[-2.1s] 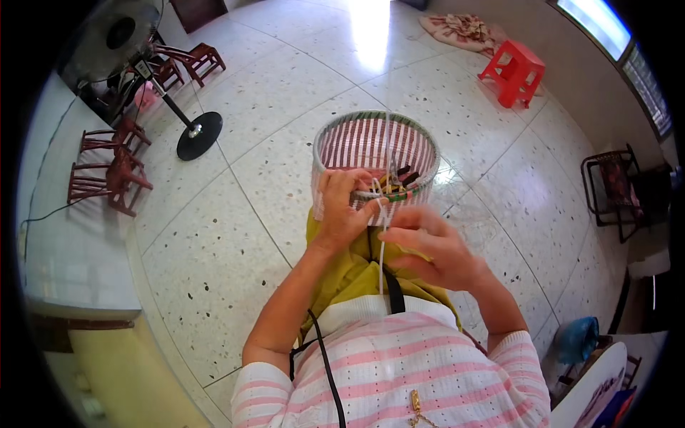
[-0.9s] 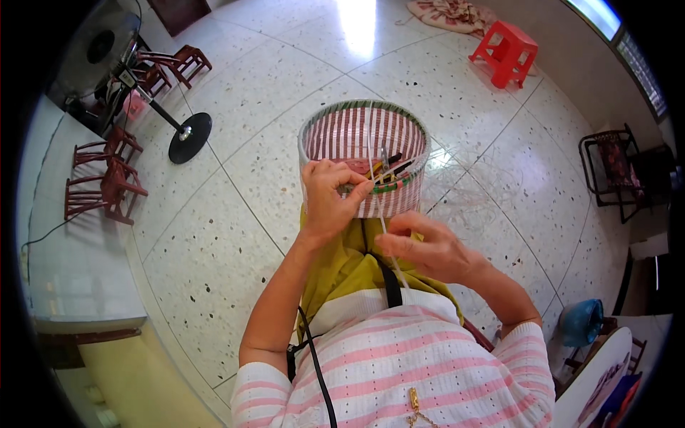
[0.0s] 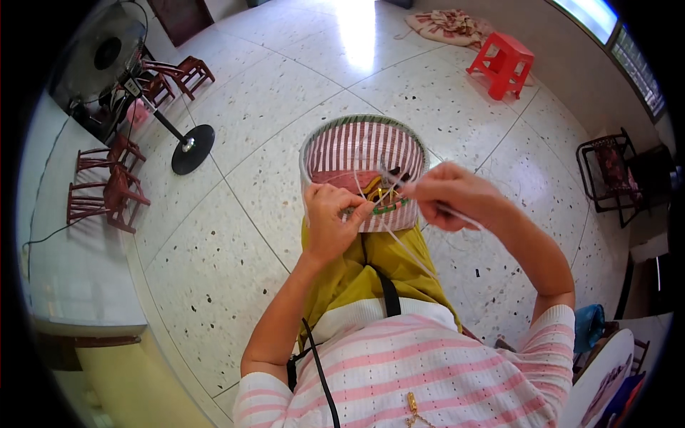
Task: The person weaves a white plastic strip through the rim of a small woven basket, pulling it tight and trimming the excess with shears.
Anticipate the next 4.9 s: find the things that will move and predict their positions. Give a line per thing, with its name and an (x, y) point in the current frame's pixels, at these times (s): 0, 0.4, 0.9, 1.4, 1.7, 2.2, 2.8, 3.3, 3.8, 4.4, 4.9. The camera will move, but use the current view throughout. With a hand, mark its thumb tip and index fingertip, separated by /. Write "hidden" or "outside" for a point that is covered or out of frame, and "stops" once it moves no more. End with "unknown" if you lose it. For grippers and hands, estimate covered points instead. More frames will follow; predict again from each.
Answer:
red and white woven basket: (364, 171) (364, 171) (363, 169) (368, 171) (368, 176) (368, 181) (371, 189) (375, 193) (377, 196) (377, 180) (377, 176)
white plastic strip: (444, 210) (431, 225) (390, 138) (393, 146) (397, 161) (392, 184) (393, 200) (397, 209) (400, 216) (396, 184) (395, 171)
left hand: (371, 211)/(361, 208) (371, 204)/(365, 197) (371, 207)/(362, 205) (369, 235)/(363, 227) (366, 247)/(359, 236) (365, 253)/(362, 245) (367, 265)/(366, 258) (370, 270)/(370, 263) (372, 273)/(372, 266) (374, 247)/(374, 238) (375, 241)/(373, 231)
right hand: (404, 189)/(430, 215) (397, 209)/(425, 238) (369, 182)/(365, 180) (368, 209)/(370, 206) (363, 223)/(367, 222) (369, 239)/(368, 235) (371, 248)/(369, 246) (375, 253)/(374, 251) (378, 259)/(378, 257) (379, 236)/(376, 233) (379, 230)/(374, 227)

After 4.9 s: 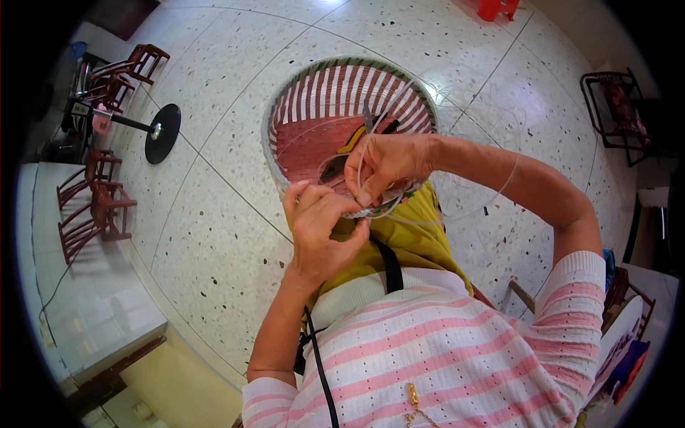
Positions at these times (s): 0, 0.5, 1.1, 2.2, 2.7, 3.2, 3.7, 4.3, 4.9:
white plastic strip: (375, 126) (369, 132) (370, 135) (369, 191) (306, 152) (313, 146) (307, 151) (309, 128) (302, 111)
gold-handled shears: (368, 124) (368, 124) (368, 124) (368, 124) (368, 124) (368, 124) (368, 124) (380, 166) (549, 138)
left hand: (360, 220)/(356, 211) (358, 222)/(352, 212) (359, 229)/(350, 220) (366, 240)/(358, 231) (366, 235)/(361, 228) (369, 231)/(363, 224) (365, 233)/(360, 228) (362, 211)/(354, 204) (338, 168)/(322, 160)
right hand: (363, 208)/(358, 202) (360, 212)/(355, 205) (361, 219)/(355, 212) (347, 150)/(355, 153) (370, 179)/(363, 173) (359, 187)/(361, 183) (341, 167)/(343, 162) (387, 169)/(372, 161) (610, 152)/(547, 155)

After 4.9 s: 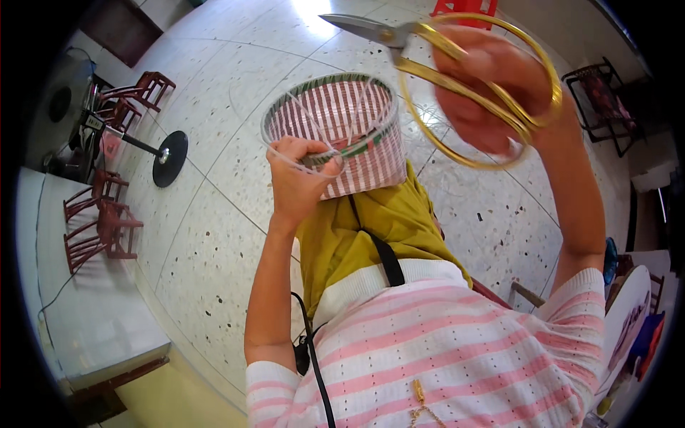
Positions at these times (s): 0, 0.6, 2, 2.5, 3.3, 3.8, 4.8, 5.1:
red and white woven basket: (335, 135) (331, 145) stops
white plastic strip: (305, 116) (301, 122) (306, 128) (307, 130) (301, 154) (305, 169) (329, 140) (320, 135)
gold-handled shears: (449, 70) (422, 187) (399, 193) (399, 196) (381, 237) stops
left hand: (335, 162)/(321, 155) (316, 158)/(302, 151) (327, 169)/(314, 161) (337, 175)/(327, 167) (333, 207)/(326, 199) (338, 209)/(329, 195) stops
right hand: (477, 54)/(460, 85) (444, 203)/(453, 193) (416, 208)/(415, 202) (428, 223)/(421, 207) (394, 235)/(398, 222) (335, 190)/(339, 193) stops

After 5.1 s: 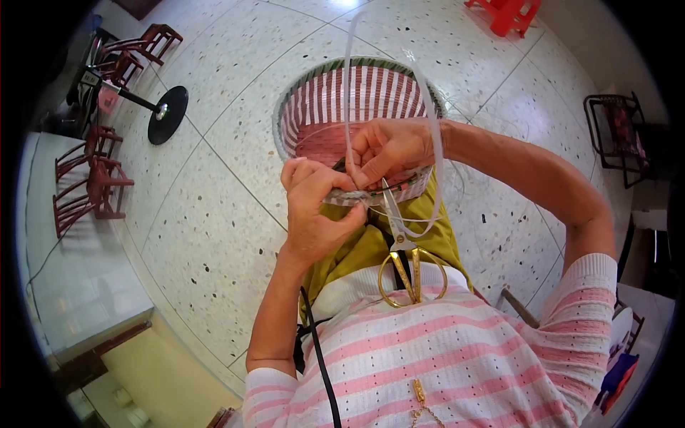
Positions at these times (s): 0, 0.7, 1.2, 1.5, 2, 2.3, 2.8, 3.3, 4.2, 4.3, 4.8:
white plastic strip: (347, 118) (359, 119) (354, 119) (355, 117) (344, 122) (345, 110) (339, 139) (338, 129) (329, 124) (332, 128) (388, 221)
gold-handled shears: (405, 253) (405, 253) (405, 253) (405, 253) (405, 253) (405, 253) (396, 243) (527, 237) (355, 151) stops
left hand: (355, 203)/(348, 191) (355, 202)/(348, 190) (358, 200)/(348, 188) (355, 202)/(347, 190) (361, 200)/(348, 192) (363, 194)/(348, 190) (359, 187)/(346, 189) (359, 184)/(346, 186) (365, 198)/(350, 199) (365, 195)/(350, 194) (364, 181)/(350, 183)
right hand: (360, 183)/(357, 184) (363, 184)/(357, 181) (364, 183)/(359, 182) (362, 188)/(358, 189) (362, 186)/(360, 186) (365, 175)/(372, 176) (398, 251)/(411, 237) (496, 214)/(499, 222) (333, 116)/(337, 113) (351, 120)/(348, 115) (401, 253)/(415, 251)

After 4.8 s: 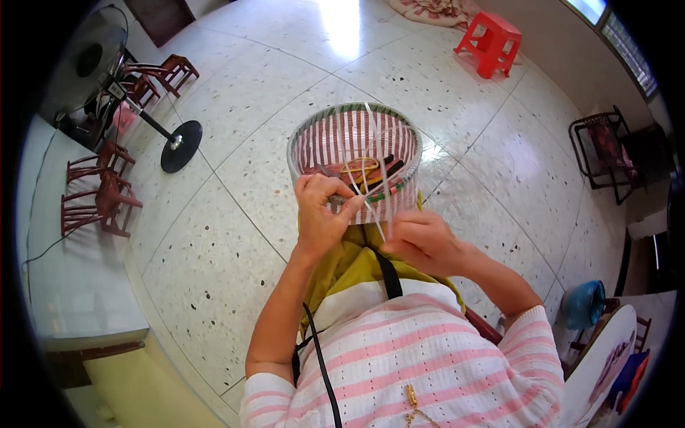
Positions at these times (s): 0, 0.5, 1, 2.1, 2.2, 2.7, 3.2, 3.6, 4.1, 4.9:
red and white woven basket: (355, 163) (352, 164) (352, 164) (354, 161) (353, 162) (347, 165) (341, 167) (336, 167) (340, 164) (342, 165)
white plastic strip: (378, 225) (373, 226) (387, 212) (371, 181) (372, 171) (400, 217) (425, 231) (371, 262) (358, 149) (351, 146)
left hand: (359, 200)/(347, 201) (358, 198)/(348, 198) (359, 200)/(357, 197) (368, 206)/(362, 195) (367, 205)/(361, 191) (364, 202)/(353, 185) (361, 204)/(350, 192) (344, 217)/(339, 204) (347, 211)/(345, 203) (347, 208)/(341, 199)
right hand: (389, 252)/(401, 249) (464, 216)/(457, 206) (422, 214)/(420, 220) (380, 202)/(381, 192) (373, 210)/(373, 201) (542, 250)/(543, 247) (634, 85)/(628, 70) (395, 134)/(376, 133) (351, 165)/(346, 170) (351, 198)/(346, 197)

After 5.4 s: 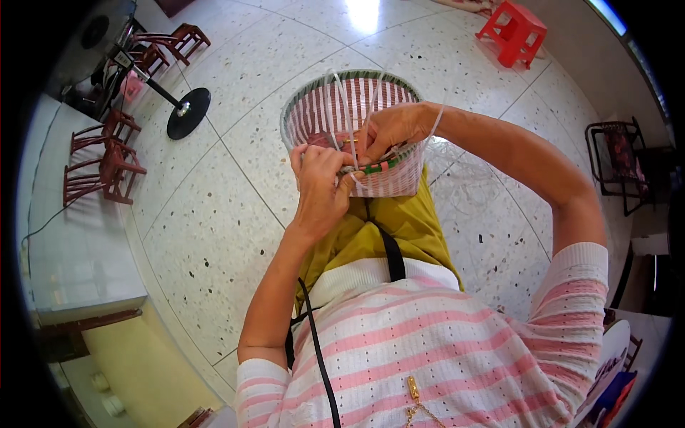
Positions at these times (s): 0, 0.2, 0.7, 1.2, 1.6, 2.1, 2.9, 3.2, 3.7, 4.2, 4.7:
white plastic strip: (369, 116) (358, 121) (363, 126) (382, 185) (382, 220) (342, 206) (343, 88) (389, 131) (438, 137) (382, 182) (423, 199)
left hand: (355, 176)/(351, 164) (353, 174)/(347, 160) (355, 176)/(348, 161) (357, 169)/(346, 158) (358, 167)/(352, 159) (354, 136)/(345, 133) (352, 108)/(347, 117) (365, 146)/(365, 140) (375, 165)/(366, 158) (374, 167)/(360, 146) (371, 163)/(351, 141)
right hand: (361, 165)/(362, 168) (358, 159)/(363, 167) (355, 162)/(373, 165) (381, 189)/(375, 181) (405, 282)/(398, 277) (381, 134)/(381, 121) (376, 103)/(375, 96) (372, 155)/(371, 134) (421, 126)/(422, 117) (389, 187)/(386, 180) (626, 330)/(614, 339)

